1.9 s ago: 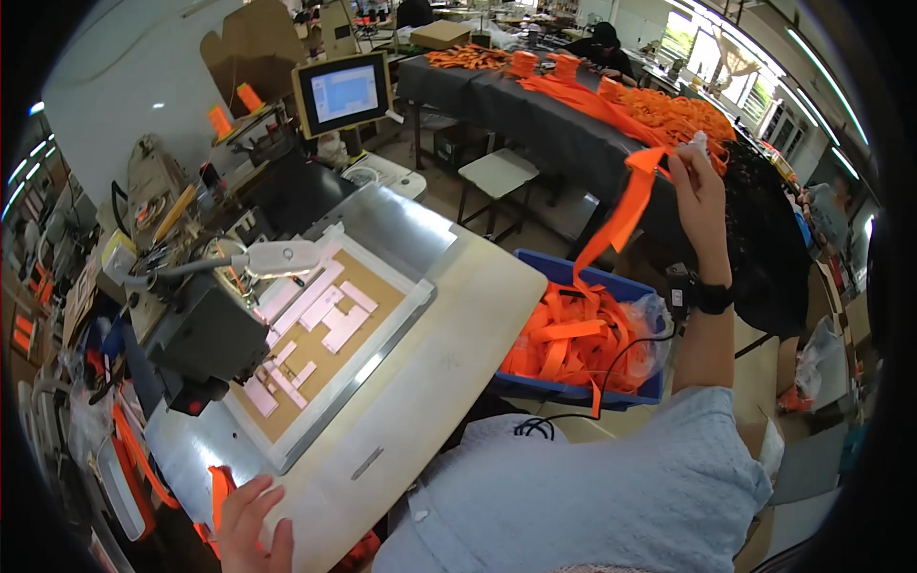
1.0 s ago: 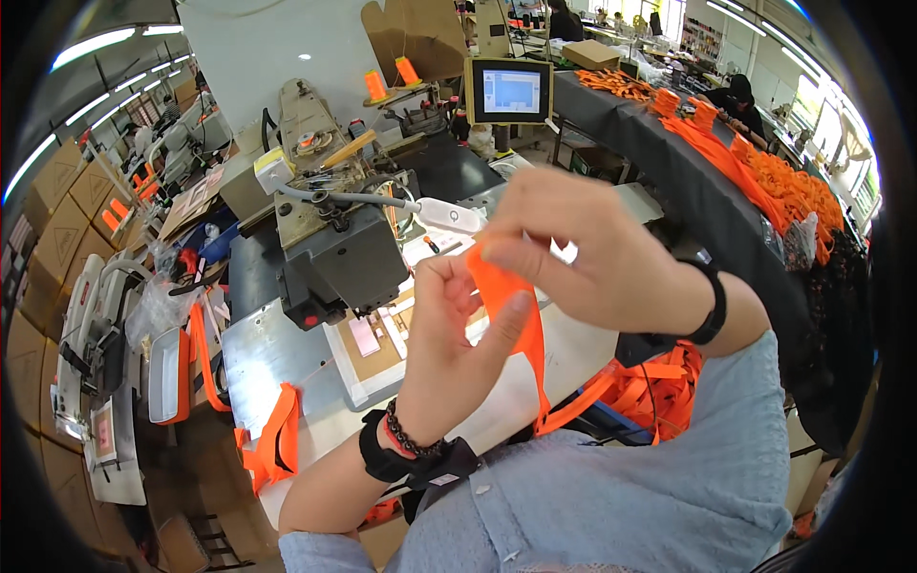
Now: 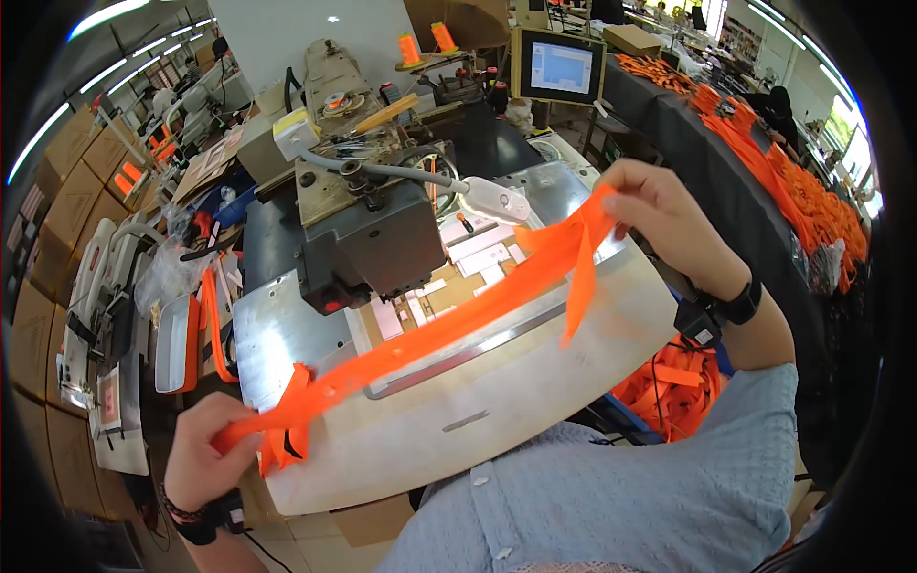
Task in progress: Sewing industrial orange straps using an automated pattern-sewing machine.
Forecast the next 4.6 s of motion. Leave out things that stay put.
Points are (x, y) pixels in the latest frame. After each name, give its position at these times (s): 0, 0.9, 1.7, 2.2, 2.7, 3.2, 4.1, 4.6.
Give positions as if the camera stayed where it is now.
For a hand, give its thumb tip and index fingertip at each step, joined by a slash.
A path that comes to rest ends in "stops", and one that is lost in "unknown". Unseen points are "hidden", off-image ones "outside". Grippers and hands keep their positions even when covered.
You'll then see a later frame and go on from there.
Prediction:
orange strap with black label: (444, 329) (573, 312) (472, 303) (476, 319) (512, 330) (558, 335) (555, 310) (559, 322)
left hand: (258, 441)/(252, 422) (444, 395)/(462, 377) (383, 436)/(395, 420) (408, 435)/(414, 408) (462, 360)/(464, 341) (517, 389)/(531, 357) (424, 357)/(434, 337) (446, 361)/(434, 313)
right hand: (602, 197)/(598, 204) (685, 234)/(656, 199) (558, 293)/(547, 270) (550, 316)/(540, 312) (536, 276)/(553, 259) (568, 279)/(574, 271) (466, 286)/(487, 282) (457, 291)/(475, 289)

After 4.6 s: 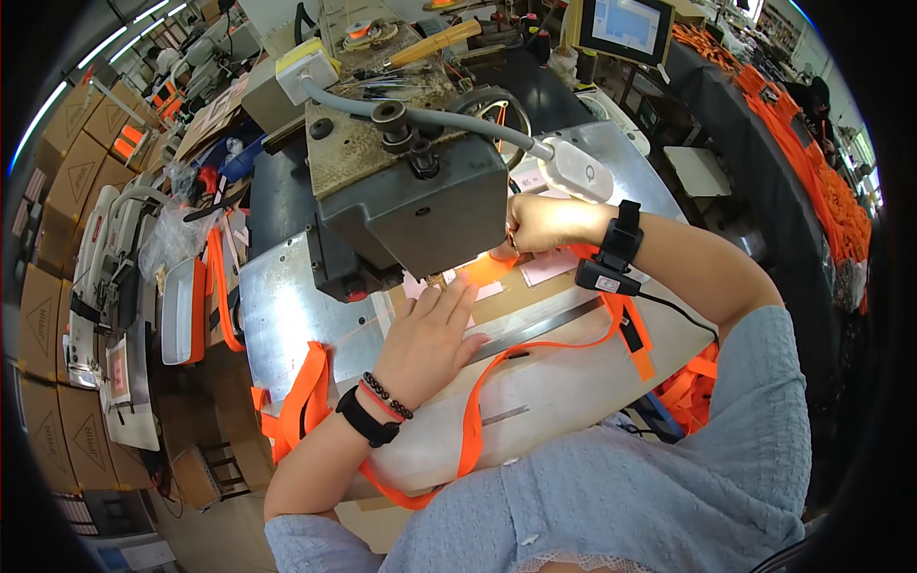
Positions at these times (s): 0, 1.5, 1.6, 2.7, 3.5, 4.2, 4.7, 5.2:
orange strap with black label: (609, 308) (576, 243) (577, 239) (508, 267) (496, 268) (491, 270) (487, 271) (559, 231)
left hand: (481, 342)/(472, 286) (445, 315)/(468, 286) (446, 315)/(470, 286) (447, 322)/(471, 286) (448, 328)/(470, 287) (456, 340)/(472, 299) (455, 335)/(472, 287) (446, 327)/(464, 282)
right hand: (497, 259)/(517, 258) (637, 212)/(646, 216) (642, 206)/(650, 210) (535, 264)/(516, 256) (517, 254)/(508, 255) (509, 259)/(506, 262) (504, 261)/(498, 261) (603, 225)/(599, 218)

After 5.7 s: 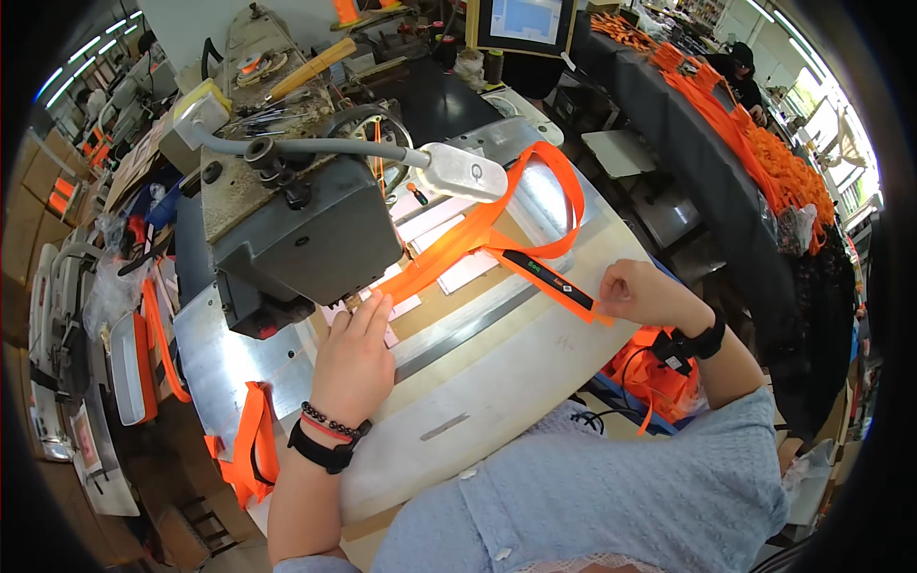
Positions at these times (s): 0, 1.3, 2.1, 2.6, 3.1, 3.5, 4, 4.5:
orange strap with black label: (480, 232) (431, 262) (406, 286) (400, 293) (399, 294) (398, 290) (400, 290) (471, 235)
right hand: (602, 310)/(604, 289) (446, 296)/(437, 272) (402, 286)/(419, 278) (401, 293)/(412, 278) (397, 289)/(398, 273) (400, 295)/(417, 278) (395, 294)/(395, 274) (550, 259)/(564, 245)

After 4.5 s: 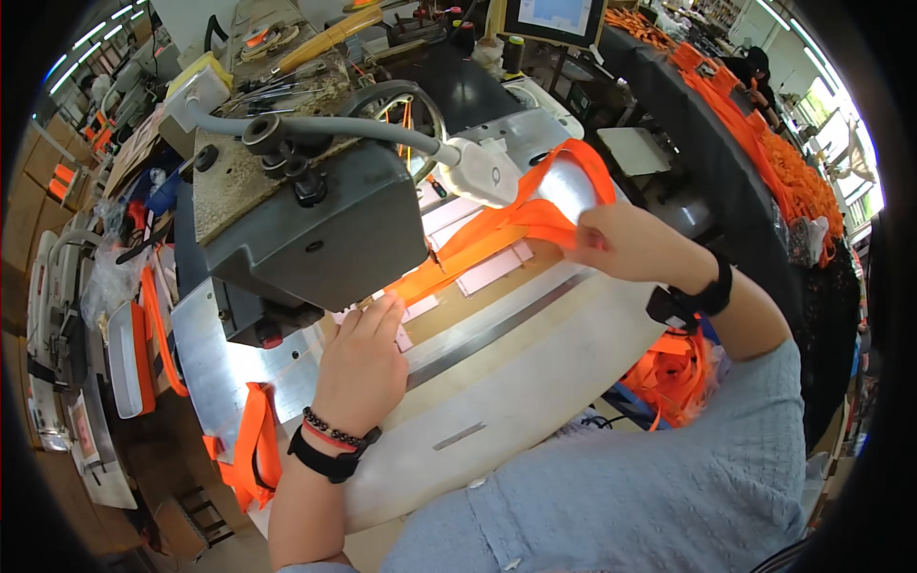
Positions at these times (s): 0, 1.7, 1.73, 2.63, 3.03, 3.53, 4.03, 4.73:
orange strap with black label: (494, 232) (426, 283) (425, 284) (407, 287) (404, 288) (403, 291) (409, 287) (412, 288)
left hand: (388, 349)/(397, 305) (422, 345)/(420, 313) (420, 345)/(420, 311) (419, 349)/(425, 304) (419, 349)/(423, 304) (416, 352)/(421, 310) (397, 347)/(399, 303) (400, 352)/(398, 306)
right hand: (575, 261)/(589, 247) (429, 278)/(440, 273) (426, 281)/(439, 275) (414, 286)/(405, 271) (413, 287)/(411, 266) (414, 288)/(422, 270) (407, 292)/(411, 259) (450, 298)/(427, 292)

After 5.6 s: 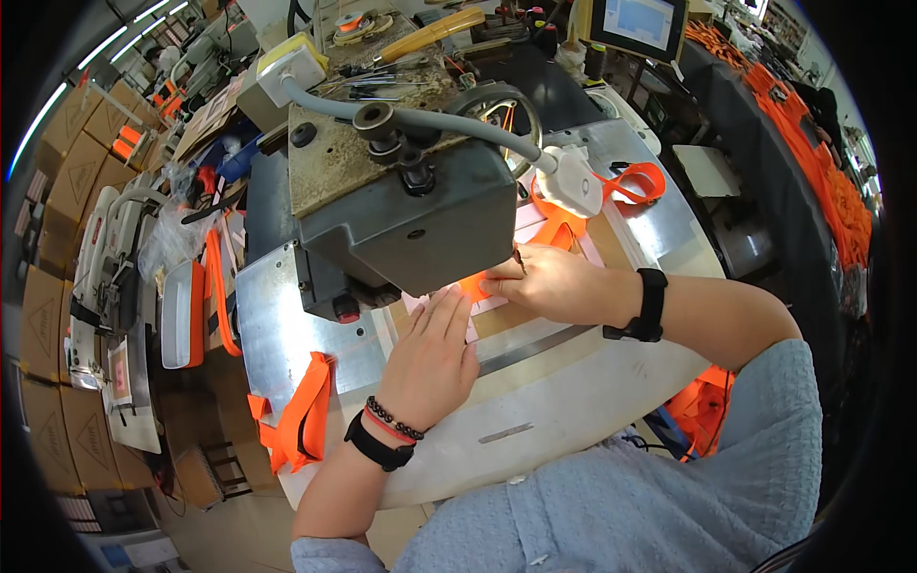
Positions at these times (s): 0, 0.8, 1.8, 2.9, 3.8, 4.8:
orange strap with black label: (477, 284) (475, 283) (542, 220) (525, 313) (397, 447) (383, 456)
left hand: (463, 347)/(465, 298) (457, 352)/(467, 295) (440, 335)/(451, 279) (481, 288)/(509, 290) (324, 397)/(336, 399) (382, 470)/(355, 422)
right hand: (513, 298)/(492, 290) (511, 296)/(489, 287) (500, 279)/(485, 271) (498, 272)/(486, 270) (507, 393)/(492, 383) (396, 409)/(385, 407)

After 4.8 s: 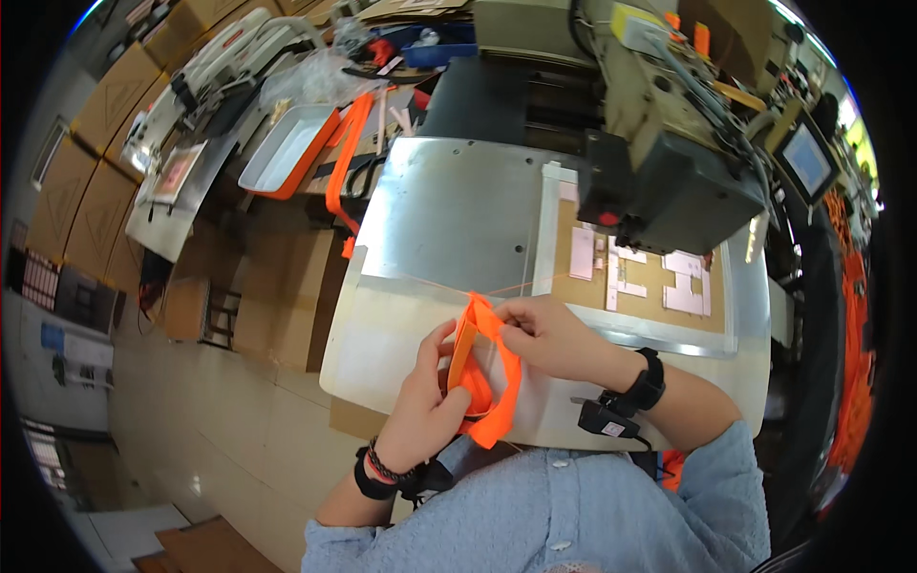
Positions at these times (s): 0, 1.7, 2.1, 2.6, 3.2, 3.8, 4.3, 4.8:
orange strap with black label: (484, 370) (500, 349) (497, 340) (497, 341) (449, 332) (358, 246) (425, 212) (545, 255)
left hand: (458, 386)/(456, 327) (475, 317)/(474, 319) (464, 316)/(466, 315) (462, 310)/(472, 322) (341, 360)/(363, 314) (243, 255)/(240, 241) (384, 281)/(391, 228) (461, 299)/(463, 261)
right hand: (505, 335)/(489, 330) (497, 346)/(493, 316) (519, 300)/(518, 284) (516, 302)/(513, 275) (504, 462)/(447, 399) (647, 506)/(618, 479) (792, 445)/(790, 432) (690, 467)/(698, 462)

